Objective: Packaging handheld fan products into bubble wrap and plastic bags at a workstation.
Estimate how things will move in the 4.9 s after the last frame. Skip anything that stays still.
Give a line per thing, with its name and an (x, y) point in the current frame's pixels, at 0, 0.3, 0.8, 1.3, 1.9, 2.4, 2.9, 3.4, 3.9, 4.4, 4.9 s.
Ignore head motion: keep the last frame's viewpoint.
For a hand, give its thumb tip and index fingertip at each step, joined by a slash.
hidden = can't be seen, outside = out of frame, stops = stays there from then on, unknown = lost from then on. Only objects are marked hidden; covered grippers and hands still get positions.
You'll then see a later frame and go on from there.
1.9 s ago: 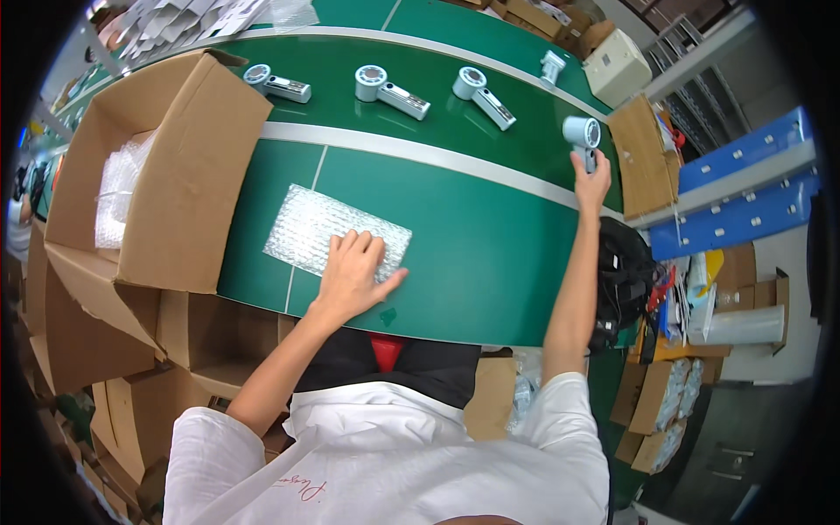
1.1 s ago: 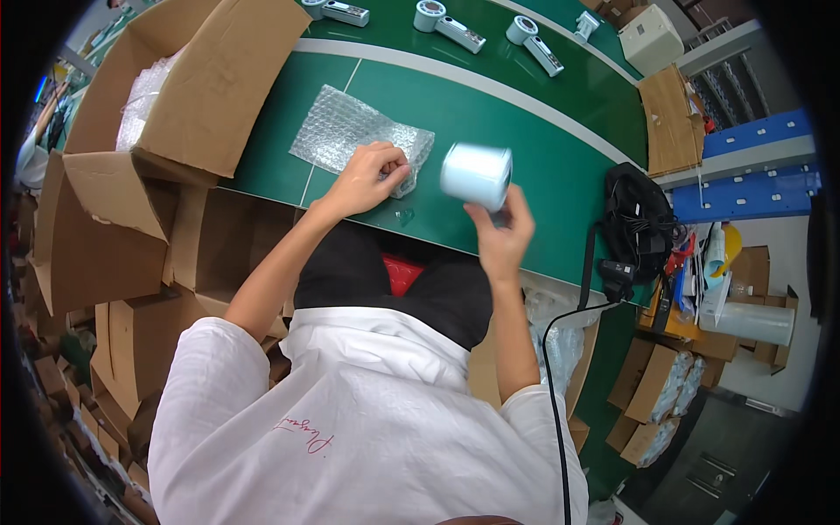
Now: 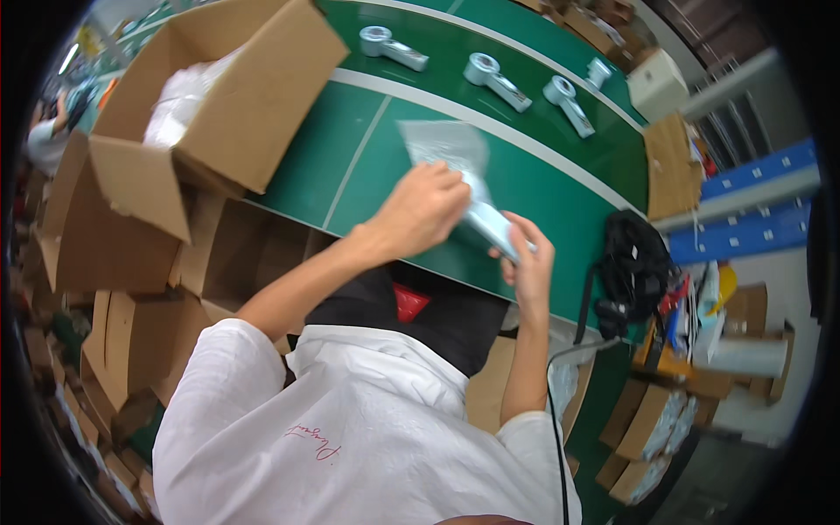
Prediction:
light blue handheld fan: (483, 217) (511, 222) (506, 184) (595, 211) (567, 211) stops
light blue handheld fan: (568, 105) (568, 105) (568, 105) (568, 105) (568, 105) (568, 105) (568, 105) (568, 105) (605, 106) (514, 158) (520, 176)
light blue handheld fan: (496, 81) (496, 81) (496, 81) (496, 81) (496, 81) (496, 81) (496, 81) (496, 81) (496, 81) (496, 81) (557, 112)
bubble wrap bag: (446, 160) (480, 169) (499, 197) (594, 212) (566, 213) stops
stack of bubble wrap bags: hidden (201, 88) (201, 88) (220, 74) (150, 24) (347, 141) (315, 163) (325, 162) stops
left hand: (464, 210)/(462, 209) (517, 246)/(514, 242) (485, 125)/(472, 131) (226, 84)/(230, 56) (133, 1)/(125, 12) (329, 109)/(358, 83) (329, 150)/(365, 119) (362, 191)/(348, 184) (346, 185)/(338, 185) (360, 183)/(346, 183) (353, 185)/(348, 184)
right hand: (512, 235)/(502, 220) (541, 248)/(518, 231) (566, 182)/(569, 175) (619, 225)/(620, 220) (589, 266)/(612, 251) (343, 150)/(387, 125) (366, 171)/(403, 136) (620, 132)/(632, 123) (613, 151)/(623, 155) (526, 212)/(544, 216) (576, 138)/(589, 133)

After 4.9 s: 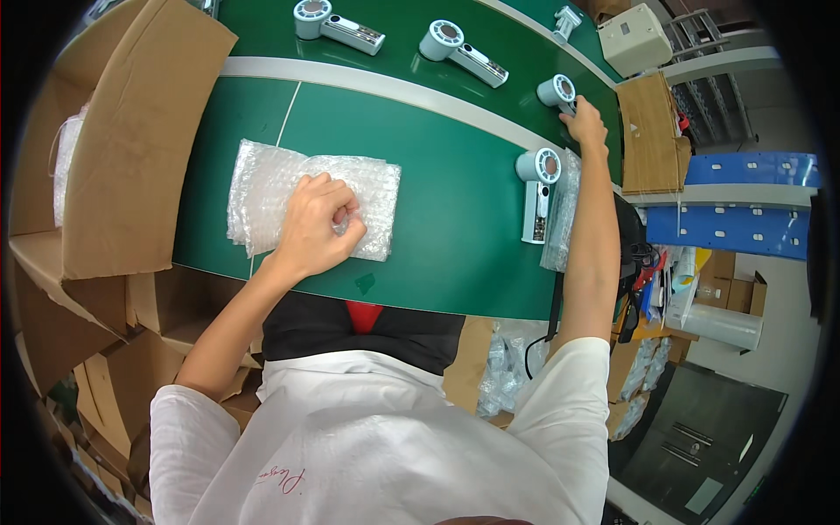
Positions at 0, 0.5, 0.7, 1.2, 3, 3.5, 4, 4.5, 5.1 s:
light blue handheld fan: (564, 100) (498, 162) (486, 166) (495, 178) stops
light blue handheld fan: (462, 52) (462, 52) (462, 52) (498, 59) (629, 439) (590, 395) (559, 407) (554, 393) (535, 402)
bubble wrap bag: hidden hidden hidden hidden (585, 377) (545, 363) (526, 382) (530, 372) (530, 392)
left hand: (354, 217)/(349, 219) (369, 204)/(355, 219) (371, 203)/(356, 217) (375, 208)/(360, 218) (594, 301)/(575, 304) (546, 296)/(528, 305) (514, 335)/(497, 341) (504, 337)/(486, 346) (512, 373)/(501, 379)
right hand: (568, 112)/(579, 106) (495, 174)/(509, 165) (487, 180)/(507, 172) (509, 75)/(521, 64) (583, 357)/(579, 324) (569, 338)/(571, 336) (557, 356)/(557, 363) (553, 379)/(552, 386) (568, 375)/(546, 379)

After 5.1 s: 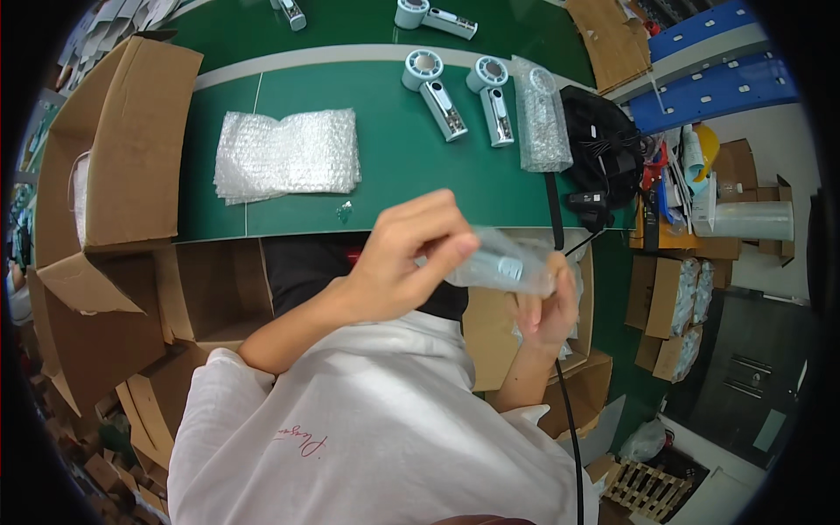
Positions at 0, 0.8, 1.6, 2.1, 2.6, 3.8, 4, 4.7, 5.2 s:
light blue handheld fan: (496, 262) (593, 102) (601, 124) stops
light blue handheld fan: (434, 17) (434, 17) (474, 3) (337, 152) (369, 161) (513, 219) (513, 150) (560, 99) (562, 97)
bubble wrap bag: (499, 262) (592, 104) (601, 124) stops
bubble wrap bag: hidden hidden hidden (291, 153) (298, 133) (492, 224) (500, 155) (561, 100) (562, 97)
left hand: (471, 244)/(463, 255) (340, 154)/(323, 152) (321, 164)/(319, 172) (309, 144)/(310, 154) (338, 129)/(331, 136) (509, 165)/(495, 184) (489, 143)/(482, 157) (351, 171)/(331, 172) (334, 177)/(326, 182)
right hand: (564, 260)/(539, 269) (577, 125)/(587, 108) (489, 33)/(497, 16) (360, 190)/(361, 145) (392, 187)/(387, 148) (505, 237)/(532, 221) (520, 152)/(558, 159) (575, 140)/(579, 135) (448, 11)/outside

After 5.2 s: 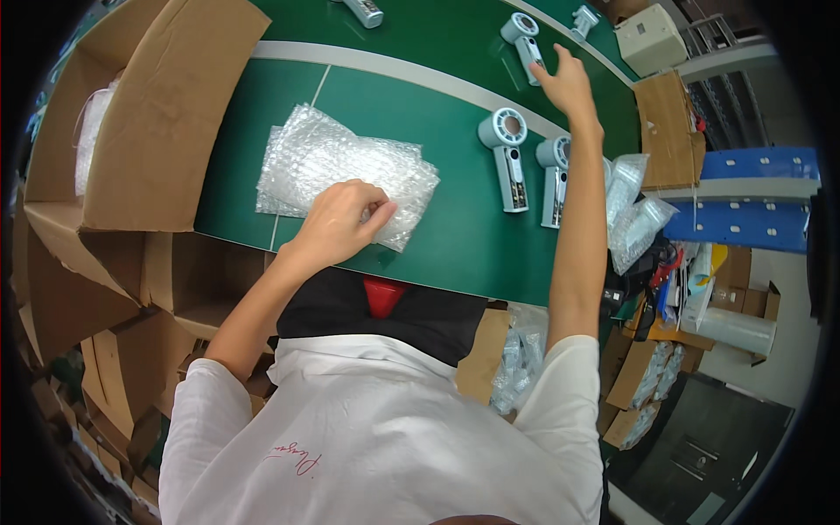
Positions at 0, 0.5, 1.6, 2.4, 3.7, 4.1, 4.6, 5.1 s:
light blue handheld fan: (554, 179) (554, 179) (554, 179) (554, 179) (531, 163) (535, 172) (540, 185) (540, 185)
light blue handheld fan: (507, 157) (507, 157) (507, 157) (507, 157) (491, 139) (491, 149) stops
light blue handheld fan: (525, 46) (539, 63) (491, 249) (608, 341) (563, 177) (555, 181) stops
light blue handheld fan: (364, 10) (364, 10) (364, 10) (364, 10) (364, 10) (478, 23) (462, 102) (422, 217)
bubble wrap bag: hidden hidden (444, 170) (593, 327) (561, 176) (553, 184) stops
left hand: (384, 214)/(373, 216) (384, 213)/(374, 215) (468, 233)/(462, 236) (614, 314)/(593, 317) (521, 209)/(528, 186) (407, 211)/(396, 198) (386, 202)/(375, 209) (373, 175)/(375, 184)
right hand: (538, 68)/(555, 53) (533, 102)/(534, 88) (503, 260)/(497, 217) (576, 320)/(602, 301) (534, 209)/(543, 190) (482, 49)/(493, 35) (463, 148)/(461, 121) (443, 225)/(453, 196)

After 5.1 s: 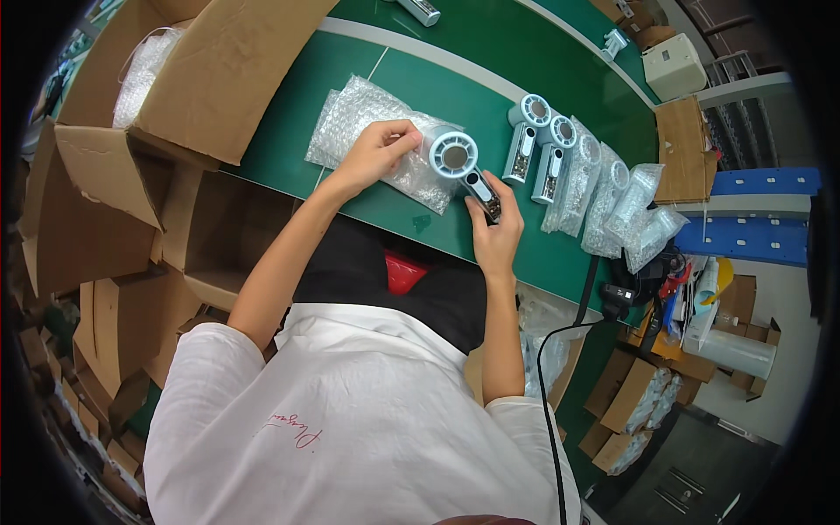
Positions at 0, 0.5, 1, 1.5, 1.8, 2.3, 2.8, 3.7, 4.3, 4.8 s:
light blue handheld fan: (467, 175) (493, 205) (631, 231) (626, 205) (646, 164) (598, 190) (600, 198) stops
light blue handheld fan: (417, 8) (417, 8) (417, 8) (417, 8) (417, 8) (455, 15) (505, 214) (511, 235) (497, 186) (463, 180)
bubble wrap bag: (400, 144) (429, 114) (593, 214) (609, 203) (639, 162) (595, 192) (600, 200) stops
left hand: (418, 148)/(419, 155) (490, 163)/(479, 165) (636, 182)/(622, 187) (654, 149)/(640, 150) (521, 45)/(503, 24) (482, 15)/(473, 17) (466, 282)/(493, 282) (441, 184)/(427, 167) (431, 165)/(420, 173) (442, 151)/(436, 156)
right hand: (476, 204)/(489, 176) (493, 217)/(507, 186) (619, 289)/(612, 231) (659, 182)/(660, 177) (663, 175)/(665, 176) (568, 244)/(575, 236) (529, 255)/(515, 220) (522, 268)/(510, 227) (485, 224)/(508, 187) (470, 212)/(474, 178)

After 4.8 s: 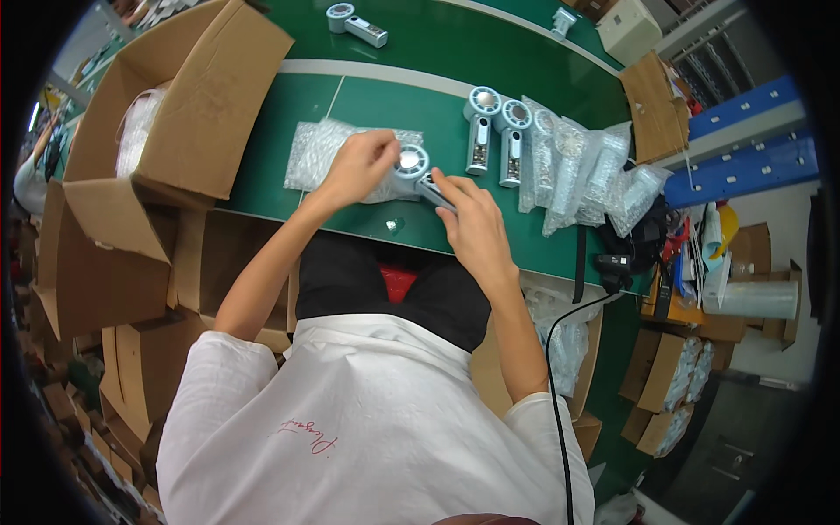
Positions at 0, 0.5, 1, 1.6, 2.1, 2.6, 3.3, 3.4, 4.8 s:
light blue handheld fan: (425, 180) (485, 224) (533, 249) (529, 238) (543, 222) (552, 227) stops
light blue handheld fan: (356, 25) (356, 25) (356, 25) (356, 25) (407, 29) (418, 60) (495, 229) (493, 230) (394, 174)
bubble wrap bag: (361, 157) (446, 154) (535, 257) (525, 238) (541, 222) (550, 229) stops
bubble wrap bag: hidden (353, 161) (353, 161) (353, 161) (353, 161) (353, 161) (353, 161) (353, 161) (331, 147)
left hand: (403, 158)/(398, 164) (496, 243)/(488, 244) (539, 215)/(529, 228) (473, 127)/(478, 115) (437, 44)/(425, 39) (392, 86)/(413, 71) (422, 161)/(405, 152) (417, 162)/(401, 152) (367, 145)/(363, 159)
right hand: (440, 209)/(437, 177) (525, 223)/(495, 209) (653, 308)/(607, 278) (542, 285)/(538, 268) (555, 248)/(555, 247) (564, 267)/(567, 257) (497, 246)/(483, 223) (498, 247)/(486, 224) (426, 200)/(427, 172)

